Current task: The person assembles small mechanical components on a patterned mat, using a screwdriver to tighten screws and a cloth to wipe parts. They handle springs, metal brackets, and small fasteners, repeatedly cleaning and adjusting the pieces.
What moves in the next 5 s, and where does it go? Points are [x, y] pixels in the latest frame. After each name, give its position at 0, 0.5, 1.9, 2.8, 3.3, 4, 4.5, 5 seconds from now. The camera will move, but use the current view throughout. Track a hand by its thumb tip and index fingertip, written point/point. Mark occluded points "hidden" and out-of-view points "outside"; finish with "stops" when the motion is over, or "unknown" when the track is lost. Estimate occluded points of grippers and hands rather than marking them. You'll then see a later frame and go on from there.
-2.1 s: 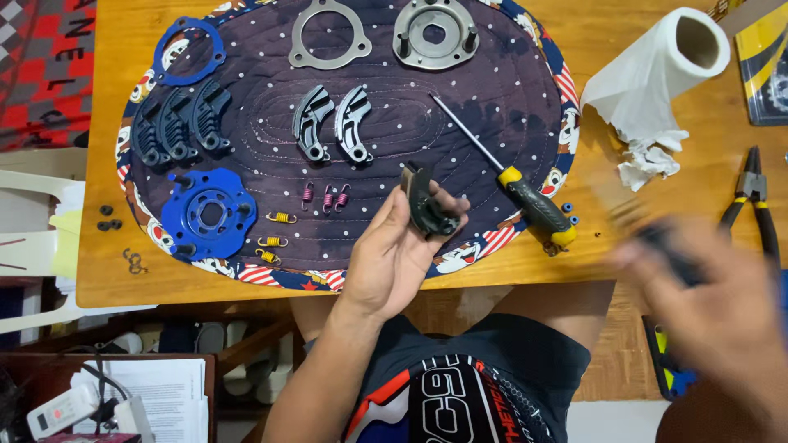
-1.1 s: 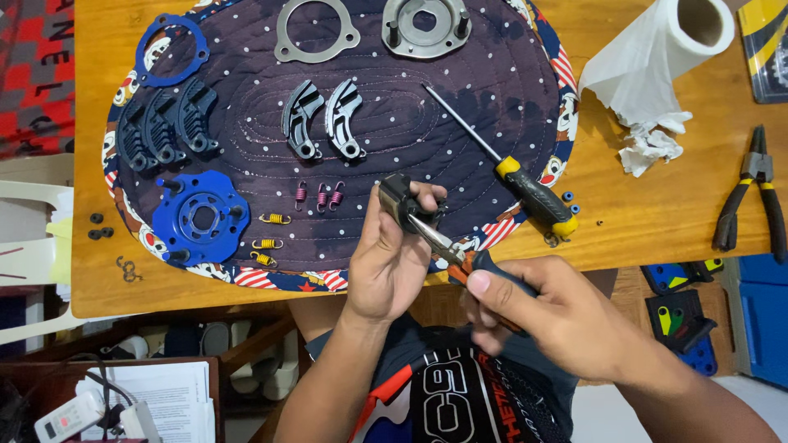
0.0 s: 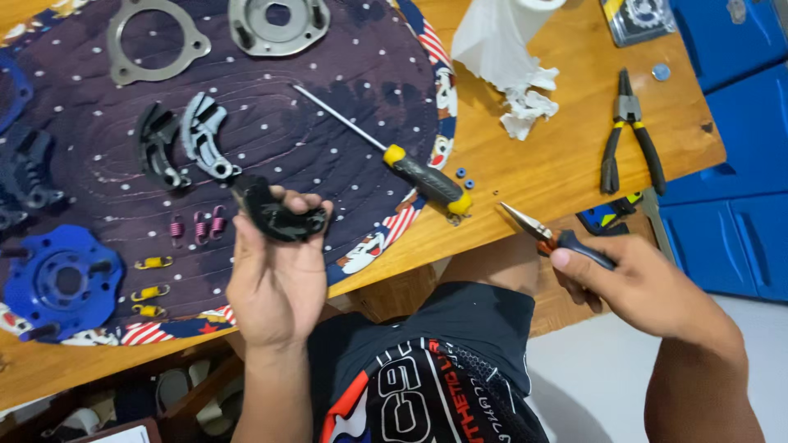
black curved clutch shoe: [276, 214] [268, 211] [224, 288] [225, 257] [312, 214] [304, 198] [291, 209] [293, 211]
orange and black needle-nose pliers: [557, 241] [559, 236] [557, 95] stops
yellow and black screwdriver: [396, 158] [396, 158] [396, 158] [384, 152] [371, 129] [362, 127] stops
left hand: [235, 220]/[273, 195] [223, 216]/[267, 187] [188, 299]/[215, 258] [210, 279]/[210, 235] [286, 211]/[298, 182] [296, 211]/[281, 175] [325, 231]/[267, 178] [324, 232]/[270, 181]
right hand: [554, 254]/[575, 292] [568, 244]/[566, 268] [402, 161]/[404, 145] [389, 179]/[394, 141] [400, 133]/[407, 111] [508, 191]/[506, 170] [488, 209]/[479, 190] [509, 179]/[504, 170]

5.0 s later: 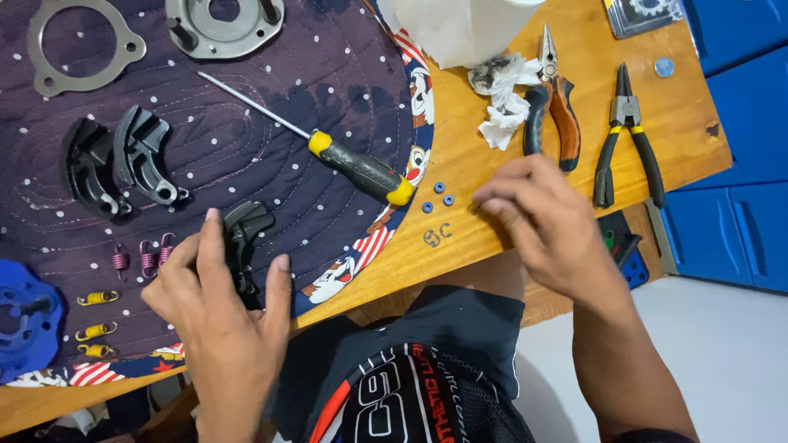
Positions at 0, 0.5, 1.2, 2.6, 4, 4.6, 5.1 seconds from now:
black curved clutch shoe: [243, 244] [241, 244] [240, 252] [230, 267] [236, 254] [239, 260] [250, 253]
crumpled white tissue: [502, 122] [502, 122] [507, 124] [357, 195] [327, 242] [324, 245] [350, 249]
left hand: [282, 263]/[212, 212] [280, 264]/[210, 215] [264, 276]/[209, 253] [220, 278]/[197, 288] [239, 249]/[204, 243] [253, 267]/[216, 245] [247, 261]/[215, 242]
right hand: [491, 202]/[485, 193] [491, 216]/[499, 179] [509, 120]/[522, 105] [332, 202]/[319, 186] [306, 246]/[318, 230] [291, 245]/[304, 232] [313, 238]/[336, 236]

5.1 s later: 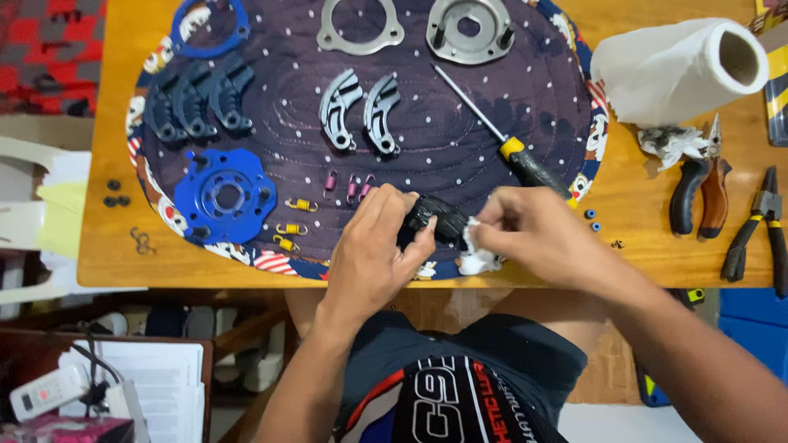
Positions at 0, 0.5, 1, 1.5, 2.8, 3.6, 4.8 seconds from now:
black curved clutch shoe: [436, 219] [431, 213] [427, 215] [430, 216] [416, 236] [413, 225] [424, 233]
crumpled white tissue: [475, 250] [459, 225] [426, 191] [457, 225] [457, 236] [435, 220] [420, 242]
left hand: [429, 224]/[414, 200] [426, 218]/[410, 192] [420, 218]/[410, 188] [425, 219]/[413, 191] [407, 255]/[388, 233] [413, 235]/[386, 239] [425, 267]/[406, 250]
right hand: [471, 227]/[486, 233] [459, 214]/[463, 208] [430, 196]/[433, 185] [454, 215]/[461, 207] [481, 243]/[468, 215] [442, 240]/[437, 218] [442, 262]/[430, 239]

